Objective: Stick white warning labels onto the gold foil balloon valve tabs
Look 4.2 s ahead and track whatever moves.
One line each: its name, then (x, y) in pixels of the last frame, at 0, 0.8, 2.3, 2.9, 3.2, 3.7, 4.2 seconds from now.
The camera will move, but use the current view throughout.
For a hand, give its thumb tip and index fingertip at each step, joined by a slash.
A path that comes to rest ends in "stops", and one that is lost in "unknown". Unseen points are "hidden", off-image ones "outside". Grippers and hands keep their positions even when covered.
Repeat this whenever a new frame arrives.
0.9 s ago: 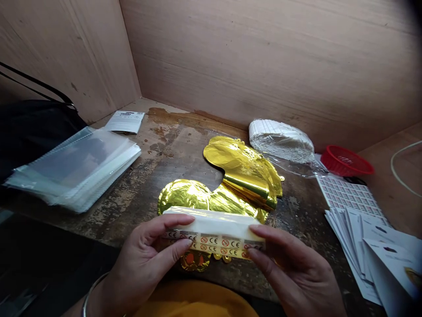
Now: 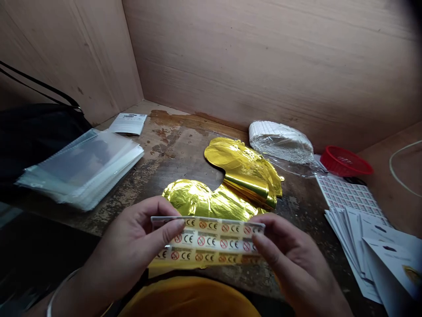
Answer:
sheet of CE warning labels: (208, 241) (176, 265) (173, 300) (172, 302) (172, 300) (171, 296) (173, 293)
left hand: (187, 225)/(176, 233) (197, 233)/(194, 238) (200, 268)/(199, 279) (200, 267)/(199, 277) (199, 266)/(198, 275) stops
right hand: (251, 234)/(245, 231) (201, 240)/(199, 254) (217, 269)/(203, 257) (215, 270)/(204, 266) (215, 271)/(200, 255) (223, 259)/(212, 253) (222, 268)/(213, 268)

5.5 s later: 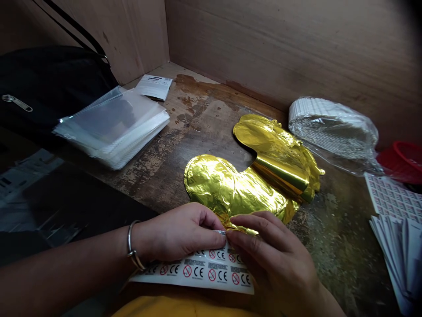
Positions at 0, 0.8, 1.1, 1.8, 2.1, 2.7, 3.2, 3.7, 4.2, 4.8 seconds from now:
sheet of CE warning labels: (201, 270) (224, 258) (224, 240) (226, 250) (219, 241) (221, 243) (223, 249) (197, 241) (154, 206) (152, 207)
small CE warning label: hidden hidden hidden (236, 222) (250, 219) (241, 219) (243, 218) (239, 221) (222, 218) (217, 216)
left hand: (232, 248)/(226, 252) (231, 250)/(237, 245) (236, 242)/(231, 231) (229, 233)/(235, 239) (228, 215)/(230, 225) (231, 215)/(233, 224) (230, 224)/(238, 215) (189, 233)/(193, 243) (195, 239)/(195, 242) (195, 240)/(193, 242)
right hand: (243, 244)/(230, 235) (252, 229)/(250, 234) (249, 231)/(247, 239) (240, 227)/(240, 233) (260, 220)/(255, 223) (249, 220)/(245, 224) (251, 221)/(250, 228) (245, 220)/(244, 228) (225, 217)/(226, 224) (219, 214)/(223, 224)

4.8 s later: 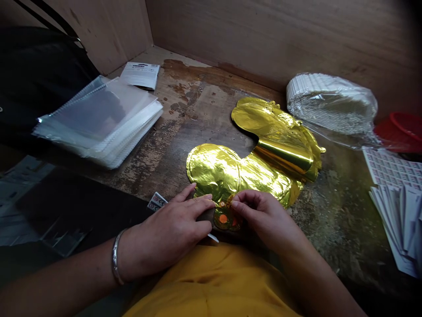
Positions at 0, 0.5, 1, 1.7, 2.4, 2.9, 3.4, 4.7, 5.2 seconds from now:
sheet of CE warning labels: (158, 203) (158, 202) (158, 203) (133, 210) (178, 221) (210, 229) (214, 232) (219, 216) (226, 233)
left hand: (206, 229)/(204, 232) (208, 230)/(205, 233) (209, 230)/(207, 233) (195, 233)/(189, 231) unknown
right hand: (228, 201)/(232, 211) (228, 202)/(231, 211) (228, 201)/(230, 209) (245, 201)/(240, 197) unknown

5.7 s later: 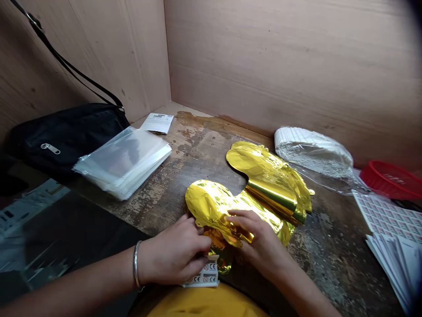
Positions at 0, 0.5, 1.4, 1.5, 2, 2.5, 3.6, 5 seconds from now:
sheet of CE warning labels: (203, 276) (209, 269) (192, 268) (204, 260) (204, 287) (204, 295) (193, 305) (209, 288)
gold foil balloon: (229, 210) (235, 213) (266, 173) stops
small CE warning label: hidden hidden hidden hidden hidden hidden (220, 271) (219, 244)
left hand: (207, 260)/(201, 259) (208, 256)/(209, 261) (220, 247)/(214, 245) (210, 252)/(209, 233) (204, 285)/(202, 276) (216, 275)/(213, 275) (218, 279)/(212, 283) (191, 273)/(188, 279)
right hand: (231, 236)/(224, 224) (244, 208)/(249, 217) (216, 262)/(210, 246) (223, 253)/(217, 244) (235, 270)/(230, 266) (231, 269)/(223, 259) (233, 276)/(222, 268) (225, 241)/(225, 247)

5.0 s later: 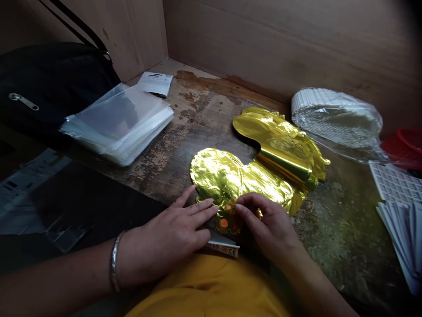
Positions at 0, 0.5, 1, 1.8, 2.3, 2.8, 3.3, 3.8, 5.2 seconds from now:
sheet of CE warning labels: (220, 246) (220, 243) (221, 242) (221, 242) (211, 241) (215, 242) (225, 250) (226, 240) (226, 242)
gold foil balloon: (242, 181) (242, 181) (242, 181) (242, 181) (242, 181) (243, 182) (243, 181) (243, 177) (281, 142)
left hand: (201, 233)/(199, 239) (201, 234)/(199, 240) (201, 232)/(199, 239) (210, 233)/(208, 232) (195, 235)/(193, 239) (198, 237)/(196, 240) (207, 237)/(203, 242) (215, 235)/(214, 235) (210, 231)/(210, 238)
right hand: (237, 205)/(236, 211) (232, 204)/(230, 209) (230, 204)/(229, 207) (229, 205)/(238, 199) (221, 234)/(222, 214) (231, 209)/(227, 217) (237, 193)/(244, 210) (232, 218)/(230, 194) (316, 131)/(316, 136)

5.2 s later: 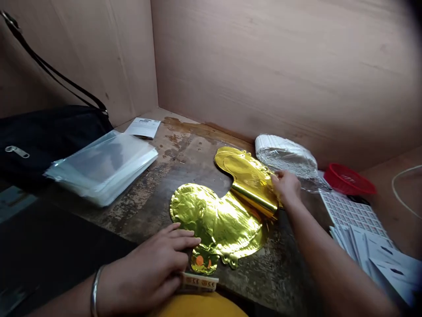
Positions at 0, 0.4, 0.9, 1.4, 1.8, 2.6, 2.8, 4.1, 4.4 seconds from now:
sheet of CE warning labels: (199, 283) (188, 280) (183, 298) (178, 301) (177, 302) (178, 302) (181, 294) (203, 290) (203, 289)
small CE warning label: hidden hidden hidden (195, 270) (195, 268) (197, 271) (201, 267) (201, 242) (202, 242)
left hand: (184, 272)/(184, 279) (193, 273)/(188, 276) (193, 279)/(189, 284) (195, 275)/(191, 286) (195, 275)/(192, 285) (192, 285)/(194, 287) (189, 278)/(192, 281) (180, 273)/(179, 282) (180, 273)/(179, 281)
right hand: (272, 169)/(272, 173) (208, 262)/(207, 255) (207, 270)/(201, 259) (207, 271)/(198, 269) (206, 269)/(196, 261) (209, 265)/(200, 268) (209, 269)/(202, 277) (205, 239)/(207, 246) (206, 238)/(208, 247)

